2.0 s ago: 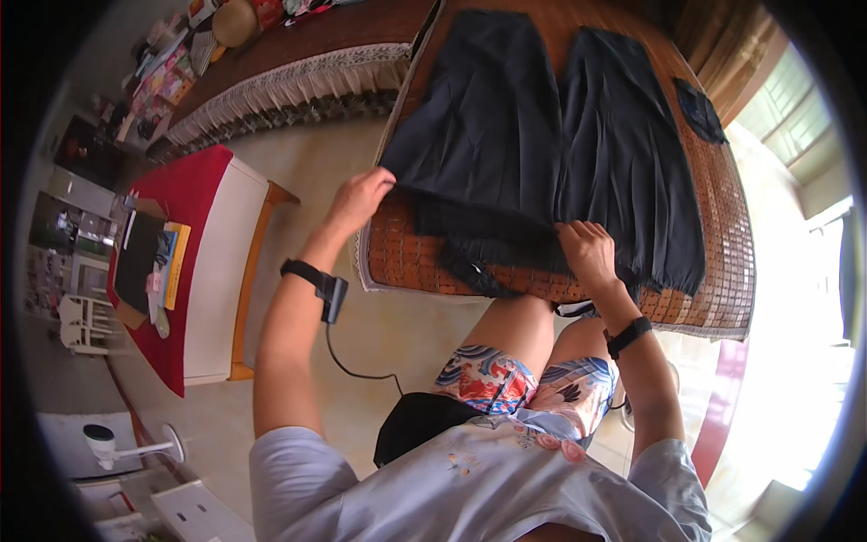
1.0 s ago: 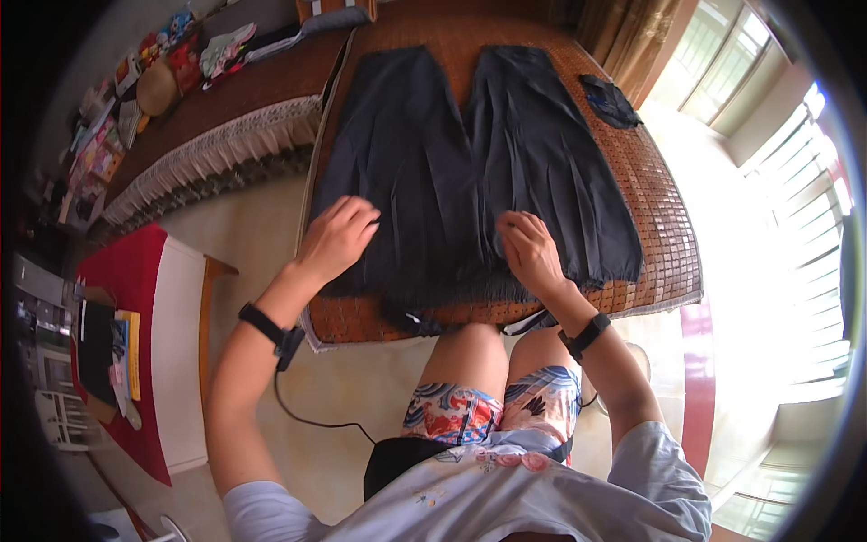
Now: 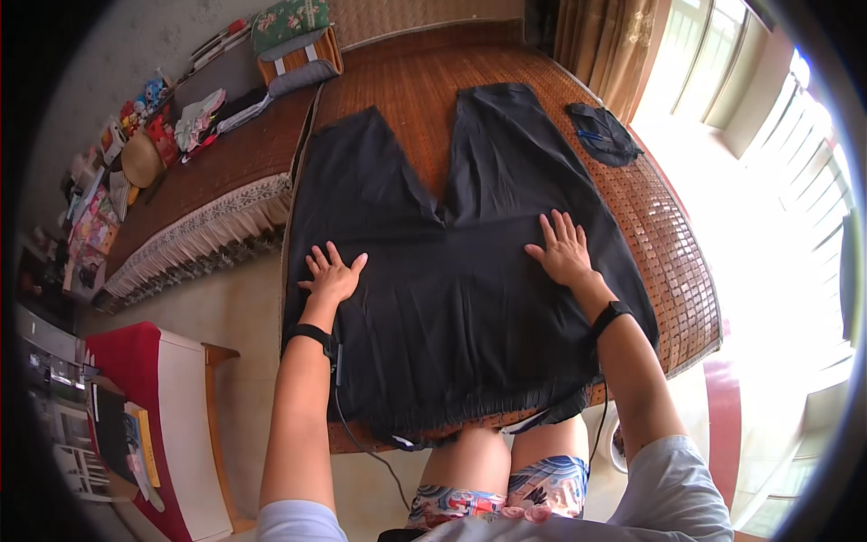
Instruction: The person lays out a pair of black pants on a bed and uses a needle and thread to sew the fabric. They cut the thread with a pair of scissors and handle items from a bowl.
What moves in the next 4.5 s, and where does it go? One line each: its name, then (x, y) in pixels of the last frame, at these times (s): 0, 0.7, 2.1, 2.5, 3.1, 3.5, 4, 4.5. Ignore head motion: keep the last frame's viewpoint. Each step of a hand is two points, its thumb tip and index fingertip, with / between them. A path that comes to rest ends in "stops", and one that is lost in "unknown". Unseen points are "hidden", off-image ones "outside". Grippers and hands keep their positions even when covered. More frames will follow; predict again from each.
black pants: (447, 264) (452, 258) (449, 245) (456, 227) (468, 222) (476, 241) (455, 268) (455, 268)
bundle of black fabric scraps with blue pen: (601, 134) (601, 134) (601, 134) (601, 134) (601, 134) (601, 134) (605, 148) (567, 174)
right hand: (527, 243)/(544, 212) (519, 336)/(520, 297) (511, 184)/(512, 155) (492, 161)/(483, 147) (548, 125)/(547, 111) (548, 130)/(549, 118) (596, 160)/(597, 143) (585, 186)/(566, 173)

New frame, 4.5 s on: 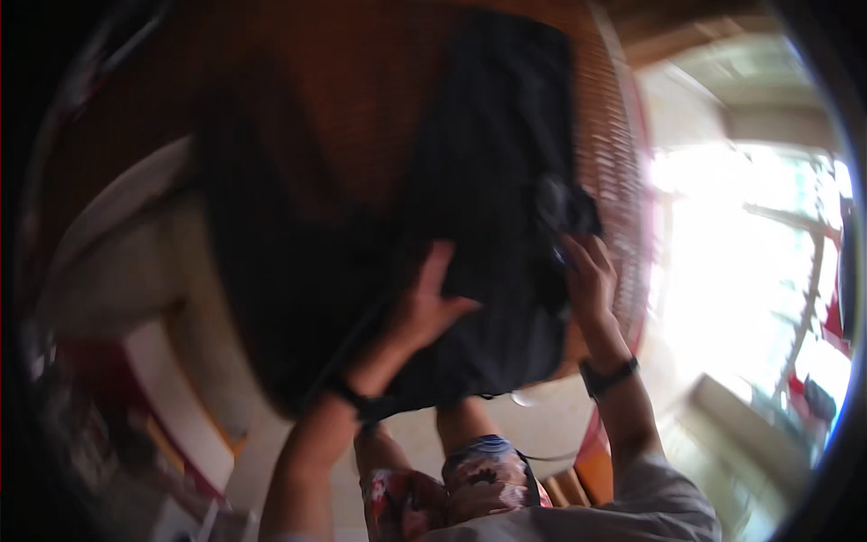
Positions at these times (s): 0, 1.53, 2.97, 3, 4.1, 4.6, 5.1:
black pants: (393, 264) (393, 264) (431, 258) (437, 255) (446, 257) (465, 238) (456, 273)
bundle of black fabric scraps with blue pen: (566, 237) (138, 390) stops
left hand: (470, 305)/(447, 244) (174, 355)/(176, 350) (476, 271)/(473, 226) (475, 271)/(472, 225) (360, 352)/(330, 338) (344, 371)/(336, 372) (344, 391)/(344, 384)
right hand: (577, 258)/(566, 235) (545, 368)/(553, 352) (618, 120)/(620, 126) (617, 116)/(620, 122) (583, 279)/(600, 253) (586, 344)/(601, 334) (575, 356)/(594, 345)

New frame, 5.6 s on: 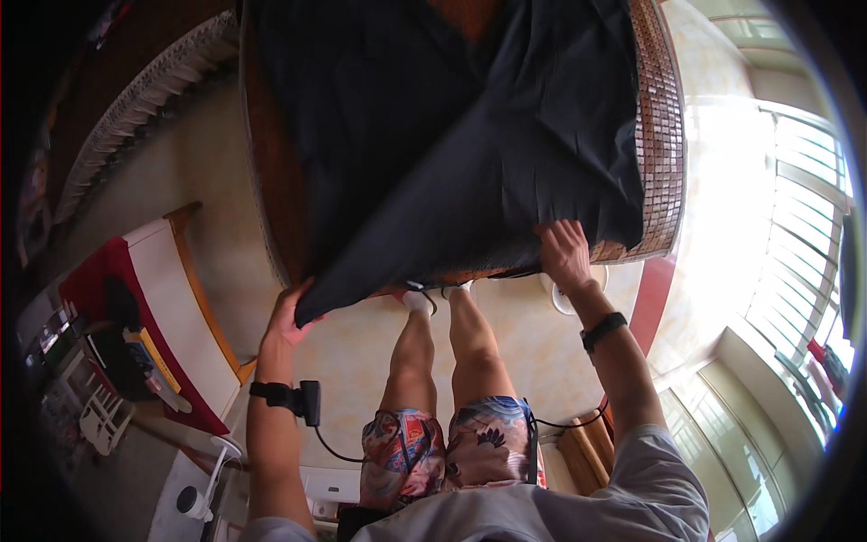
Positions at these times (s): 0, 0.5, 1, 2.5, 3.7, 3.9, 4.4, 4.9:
black pants: (467, 122) (474, 136) (471, 137) (467, 153) (487, 168) (483, 158) (481, 152) (468, 141)
left hand: (305, 275)/(316, 278) (468, 282)/(475, 269) (476, 240)/(487, 230) (448, 253)/(482, 197) (468, 266)/(477, 260) (464, 276)/(474, 273) (434, 227)/(439, 218) unknown
right hand: (547, 237)/(539, 225) (553, 281)/(556, 275) (619, 241)/(618, 242) (581, 216)/(590, 208) (532, 267)/(535, 264) (528, 274)/(534, 271) (572, 250)/(572, 241) (586, 155)/(605, 127)

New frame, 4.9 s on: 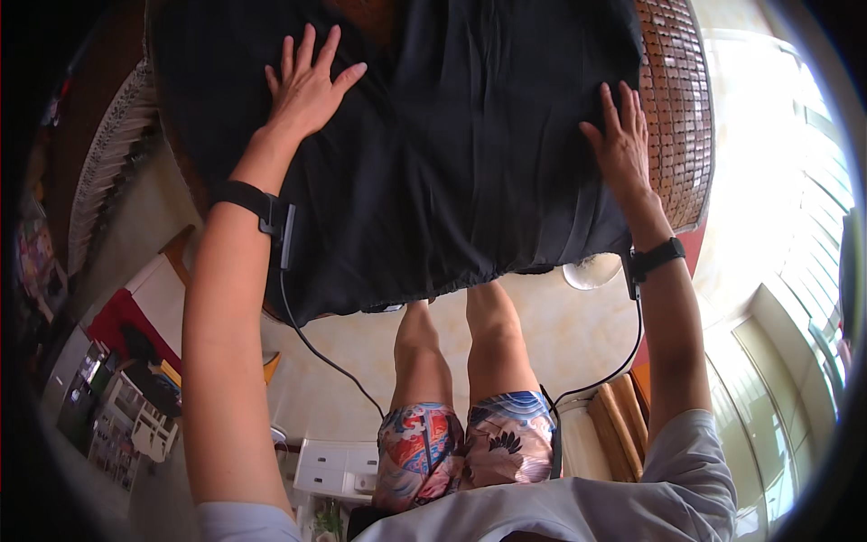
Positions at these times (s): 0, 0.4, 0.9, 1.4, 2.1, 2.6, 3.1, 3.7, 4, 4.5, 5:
black pants: (420, 129) (410, 54) (370, 64) (371, 61) (373, 68) (370, 61) (377, 67) (380, 61) (374, 68) (384, 59) (369, 51)
right hand: (582, 119)/(604, 80) (578, 14)/outside (447, 197)/(423, 177) (458, 213)/(448, 192) (439, 213)/(442, 218) (465, 181)/(475, 194) (445, 210)/(456, 228) (458, 222)/(459, 225) (486, 246)/(487, 245) (480, 228)/(472, 213) (447, 223)/(434, 200)

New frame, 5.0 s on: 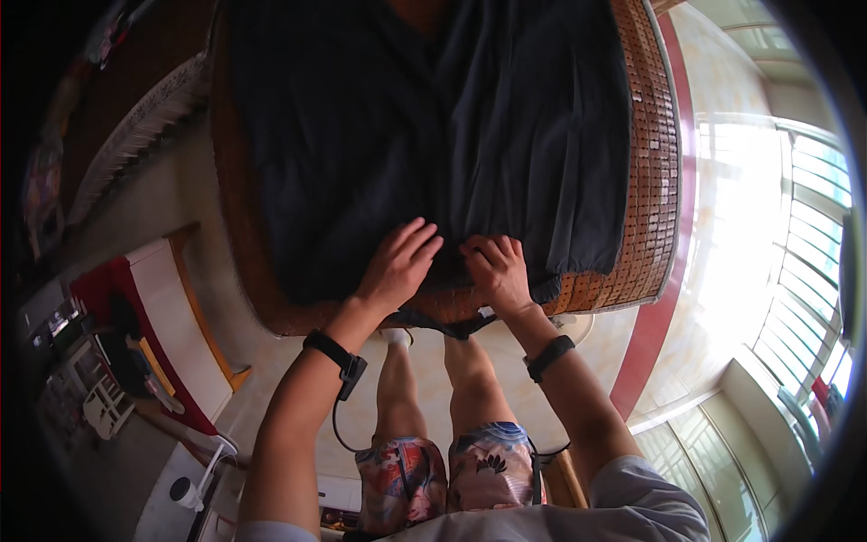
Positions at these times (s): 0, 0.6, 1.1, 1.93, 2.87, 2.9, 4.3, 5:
black pants: (440, 108) (431, 121) (436, 121) (443, 143) (444, 137) (443, 134) (450, 141) (461, 149)
left hand: (426, 260)/(440, 238) (305, 281)/(301, 288) (346, 279)/(338, 272) (448, 262)/(444, 237) (444, 257)/(447, 257) (446, 257)/(448, 258) (159, 354)/(164, 355) (126, 309)/(126, 306)
right hand: (471, 263)/(465, 242) (600, 248)/(619, 242) (562, 269)/(568, 252) (496, 241)/(490, 233) (501, 247)/(500, 244) (506, 243)/(503, 241) (445, 350)/(462, 357) (448, 408)/(457, 416)

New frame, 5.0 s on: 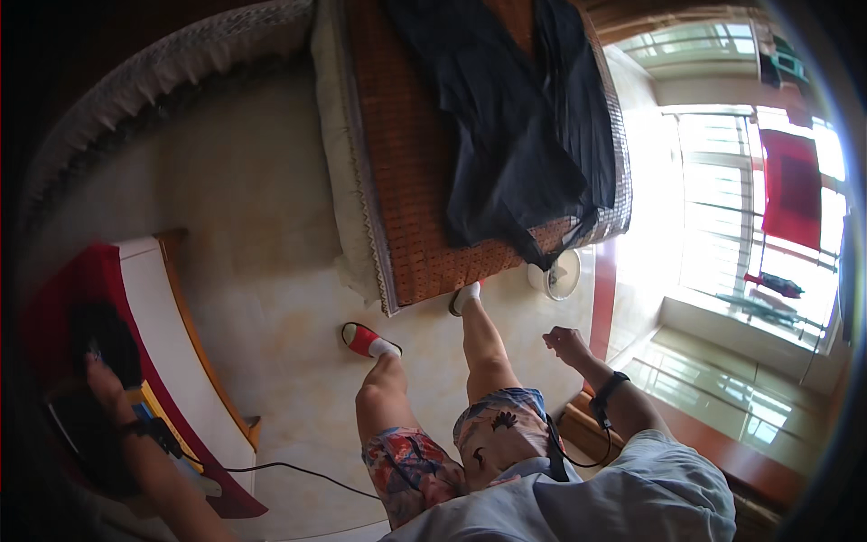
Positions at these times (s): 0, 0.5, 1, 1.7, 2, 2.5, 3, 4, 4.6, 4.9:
black pants: (528, 135) (528, 135) (538, 138) (540, 127) (550, 122) (571, 137) (587, 154) (605, 194) (590, 185) (583, 184)
small dark scissors: (93, 350) (457, 315) (605, 242) (582, 204) (588, 173) (604, 195) (614, 224) (591, 288) (588, 291) (572, 288)
left hand: (90, 356)/(87, 353) (463, 310)/(461, 314) (562, 202)/(559, 195) (553, 176)/(564, 173) (580, 165)/(577, 168) (602, 182)/(600, 186) (614, 190)/(612, 187) (629, 253)/(635, 270) (592, 251)/(589, 250) (591, 252)/(588, 254)
right hand: (543, 332)/(549, 339) (524, 330)/(504, 314) (598, 234)/(593, 236) (575, 202)/(573, 194) (582, 168)/(578, 175) (599, 187)/(594, 194) (612, 217)/(609, 217) (592, 272)/(592, 273) (588, 276)/(586, 271) (572, 275)/(569, 274)

